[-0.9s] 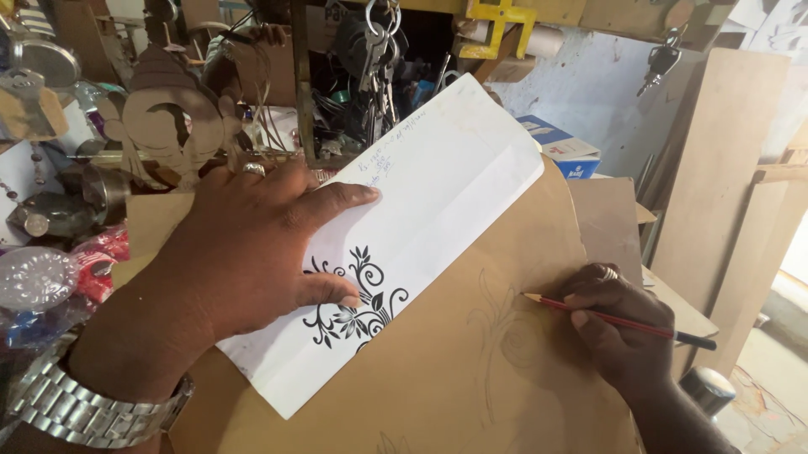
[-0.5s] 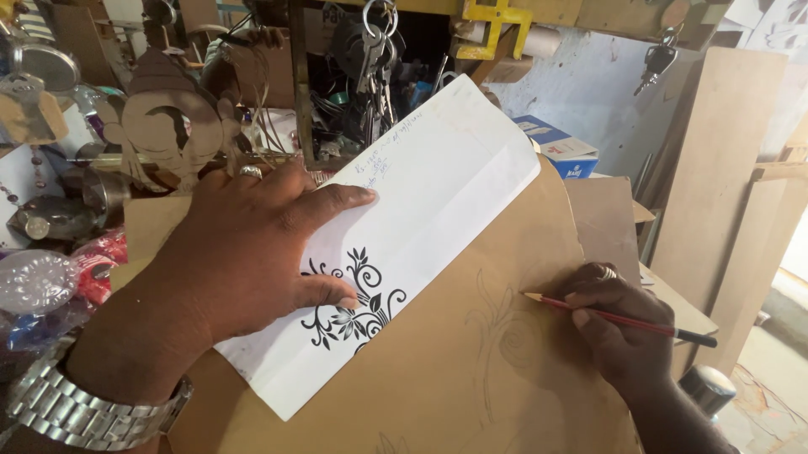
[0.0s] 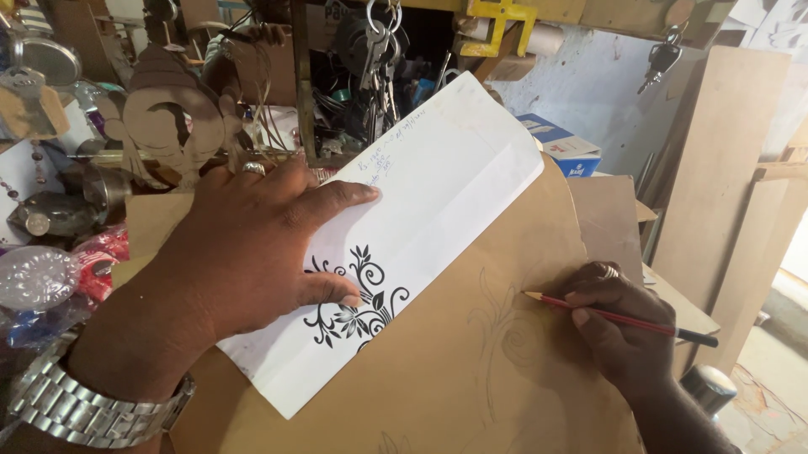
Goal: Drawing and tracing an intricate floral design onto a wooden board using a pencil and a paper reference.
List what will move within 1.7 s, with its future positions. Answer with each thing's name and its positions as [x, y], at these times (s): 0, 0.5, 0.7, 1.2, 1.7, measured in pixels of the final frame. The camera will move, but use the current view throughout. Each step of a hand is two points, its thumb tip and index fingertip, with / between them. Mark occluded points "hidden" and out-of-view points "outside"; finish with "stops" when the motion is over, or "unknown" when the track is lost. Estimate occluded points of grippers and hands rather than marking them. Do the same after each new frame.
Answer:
red pencil with black end: [620, 318] [620, 319] [622, 320] [628, 322] [638, 321]
right hand: [580, 310]/[574, 303] [582, 311]/[576, 304] [582, 312]/[576, 305] [587, 313]/[583, 308] [596, 309]/[590, 304]

